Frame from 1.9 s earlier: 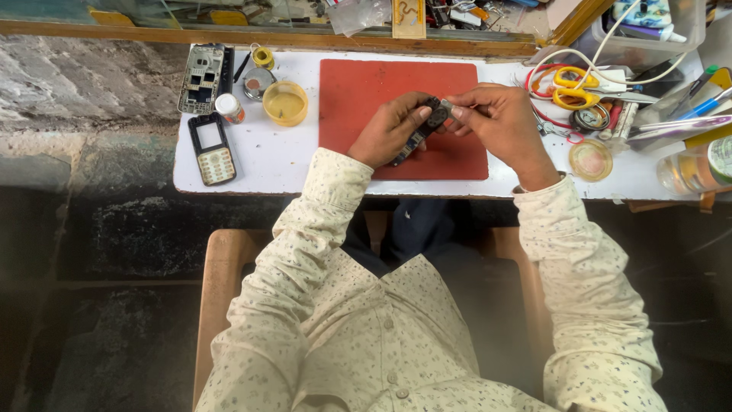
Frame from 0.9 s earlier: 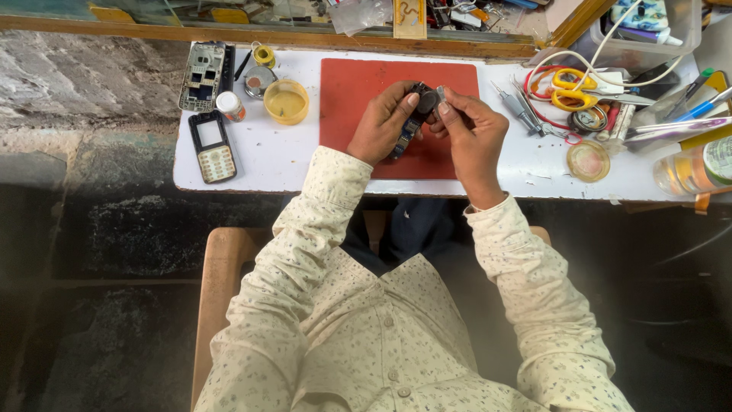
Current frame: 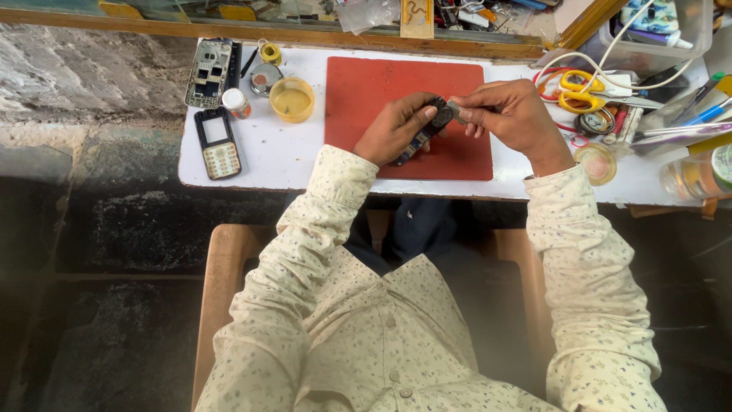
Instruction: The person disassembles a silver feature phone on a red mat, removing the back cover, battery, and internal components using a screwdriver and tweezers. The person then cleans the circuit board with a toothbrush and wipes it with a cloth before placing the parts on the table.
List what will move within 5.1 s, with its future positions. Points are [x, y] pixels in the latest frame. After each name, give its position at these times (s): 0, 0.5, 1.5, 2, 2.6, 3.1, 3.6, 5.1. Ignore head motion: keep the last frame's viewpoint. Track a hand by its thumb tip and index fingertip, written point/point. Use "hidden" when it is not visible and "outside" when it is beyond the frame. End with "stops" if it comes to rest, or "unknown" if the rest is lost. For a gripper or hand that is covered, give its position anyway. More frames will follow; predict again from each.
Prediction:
phone circuit board with speaker: [423, 132] [419, 124] [418, 119] [423, 131] [417, 127] [414, 119] [427, 115] [435, 111]
small metal blade: [453, 108] [447, 99] [446, 90] [450, 105] [446, 100] [442, 91] [455, 98] [454, 101]
left hand: [432, 109]/[443, 104] [421, 101]/[433, 97] [421, 92]/[434, 91] [430, 107]/[442, 103] [425, 102]/[436, 96] [415, 93]/[429, 91] [430, 105]/[440, 90] [437, 111]/[447, 98]
right hand: [464, 113]/[455, 101] [453, 107]/[446, 94] [450, 102]/[447, 86] [462, 111]/[452, 100] [452, 112]/[445, 96] [441, 105]/[440, 85] [457, 105]/[455, 93] [467, 107]/[464, 96]

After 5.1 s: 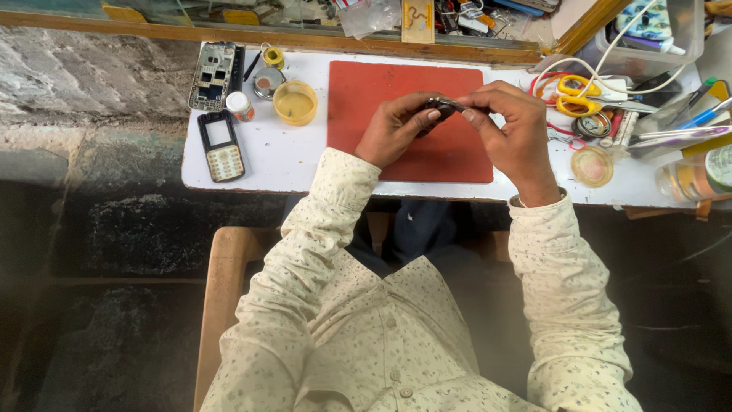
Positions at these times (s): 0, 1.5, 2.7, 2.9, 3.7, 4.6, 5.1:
small metal blade: [453, 105] [468, 121] [471, 117] [471, 115] [463, 122] [457, 128] [483, 125]
left hand: [436, 114]/[446, 102] [443, 129]/[442, 99] [445, 135]/[442, 106] [446, 134]/[445, 108] [444, 134]/[444, 113] [439, 133]/[444, 110] [430, 103]/[428, 85]
right hand: [466, 110]/[463, 100] [467, 126]/[471, 120] [477, 119]/[472, 113] [476, 118]/[471, 112] [468, 128]/[462, 122] [473, 128]/[461, 120] [485, 133]/[487, 121]

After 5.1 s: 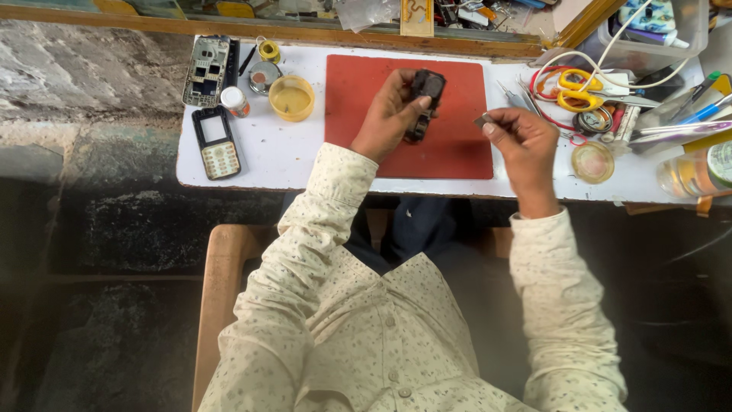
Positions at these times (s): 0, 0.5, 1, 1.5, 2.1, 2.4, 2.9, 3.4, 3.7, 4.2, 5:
phone circuit board with speaker: [422, 105] [413, 104] [410, 102] [404, 104] [411, 106] [408, 109] [414, 102] [414, 102] [413, 101] [413, 100] [419, 107]
small metal blade: [483, 120] [477, 122] [483, 121] [495, 133] stops
metal tweezers: [533, 104] [533, 104] [533, 104] [533, 104] [525, 104] [529, 108] [538, 96] [534, 95] [511, 115] [570, 75] [539, 111]
small gray screwdriver: [517, 102] [517, 102] [517, 102] [517, 102] [516, 102] [517, 103] [531, 95] [530, 98] [526, 102] [524, 94] [524, 94]
left hand: [429, 97]/[428, 79] [410, 88]/[410, 57] [411, 92]/[408, 64] [411, 102]/[407, 74] [421, 111]/[417, 72] [421, 108]/[404, 73] [427, 112]/[428, 81] [425, 112]/[427, 79] [426, 111]/[427, 78] [424, 110]/[427, 78] [428, 117]/[432, 83]
right hand: [485, 128]/[487, 115] [477, 128]/[483, 117] [483, 128]/[489, 120] [514, 130]/[524, 124] [512, 119]/[526, 108] [513, 120]/[530, 113] [525, 103]/[542, 101] [521, 98]/[539, 100] [509, 120]/[522, 115] [547, 91]/[566, 94] [524, 119]/[526, 102]

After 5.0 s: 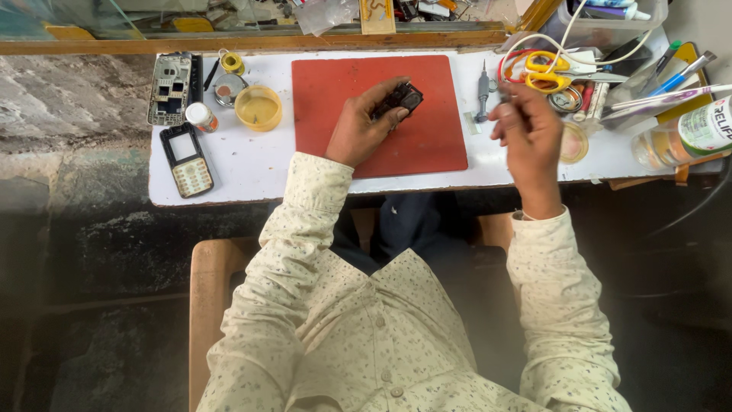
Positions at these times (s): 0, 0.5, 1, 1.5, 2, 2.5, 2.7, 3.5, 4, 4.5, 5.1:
phone circuit board with speaker: [396, 103] [403, 107] [406, 108] [410, 111] [411, 113] [411, 110] [406, 101] [389, 105] [395, 109] [395, 111] [403, 114]
metal tweezers: [507, 97] [443, 103] [450, 102] [445, 105] [459, 102] [444, 126] [444, 123] [454, 127] [506, 105] [507, 120] [507, 120]
left hand: [405, 113]/[406, 79] [412, 119]/[415, 81] [415, 120]/[420, 81] [418, 123]/[425, 85] [417, 124]/[427, 89] [415, 119]/[422, 87] [412, 111]/[415, 80] [389, 97]/[388, 69] [400, 106]/[392, 69] [398, 106]/[386, 73] [405, 113]/[398, 77]
right hand: [500, 106]/[501, 88] [455, 113]/[444, 103] [459, 114]/[447, 106] [457, 113]/[452, 112] [460, 110]/[451, 104] [445, 136]/[437, 128] [442, 137]/[435, 128] [463, 115]/[449, 107] [501, 109]/[508, 96] [456, 105]/[464, 89] [416, 105]/[427, 85]

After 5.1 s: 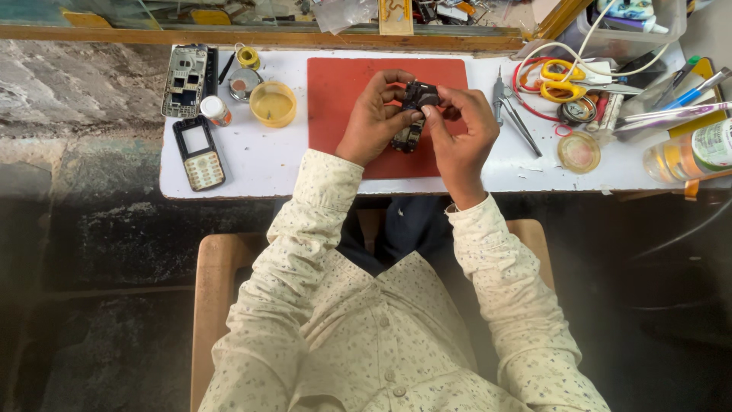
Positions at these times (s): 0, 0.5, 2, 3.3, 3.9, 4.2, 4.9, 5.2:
phone circuit board with speaker: [413, 116] [413, 116] [413, 112] [398, 102] [394, 106] [392, 108] [387, 109] [382, 109]
left hand: [414, 115]/[409, 79] [414, 115]/[408, 87] [414, 110]/[405, 85] [400, 113]/[402, 83] [394, 110]/[406, 77] [380, 108]/[400, 78] [385, 104]/[395, 76] [376, 104]/[390, 77]
right hand: [427, 107]/[439, 89] [425, 114]/[432, 105] [417, 124]/[409, 112] [424, 115]/[426, 107] [410, 119]/[414, 104] [412, 120]/[408, 106] [450, 112]/[455, 104] [532, 127]/[529, 132]

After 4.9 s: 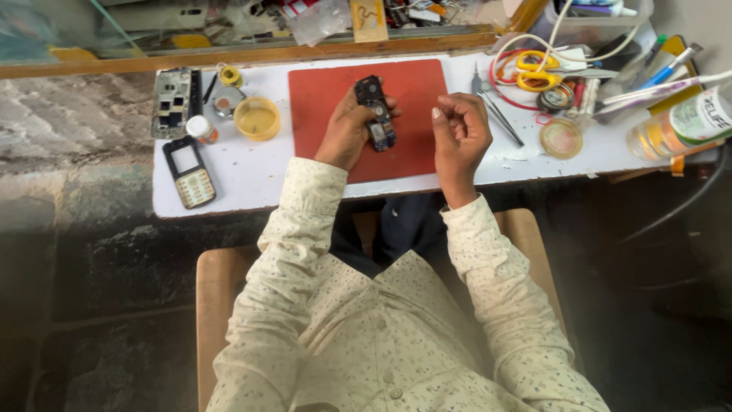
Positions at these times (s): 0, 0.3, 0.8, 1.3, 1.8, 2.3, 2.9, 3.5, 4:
white and purple toothbrush: [660, 92] [660, 92] [660, 92] [662, 82] [660, 59] [659, 51] [530, 100] [418, 142] [391, 139]
left hand: [373, 109]/[380, 81] [363, 109]/[375, 82] [355, 108]/[367, 80] [358, 106]/[376, 79] [360, 98]/[382, 79] [357, 99]/[379, 80] [371, 116]/[378, 83] [369, 105]/[378, 85] [371, 99]/[379, 88]
right hand: [436, 111]/[440, 103] [518, 118]/[515, 124] [692, 101]/[726, 93] [725, 27]/[702, 49] [707, 36]/[728, 30] [647, 47]/[662, 48] [712, 25]/[710, 24] [423, 160]/[422, 135] [397, 152]/[390, 137]

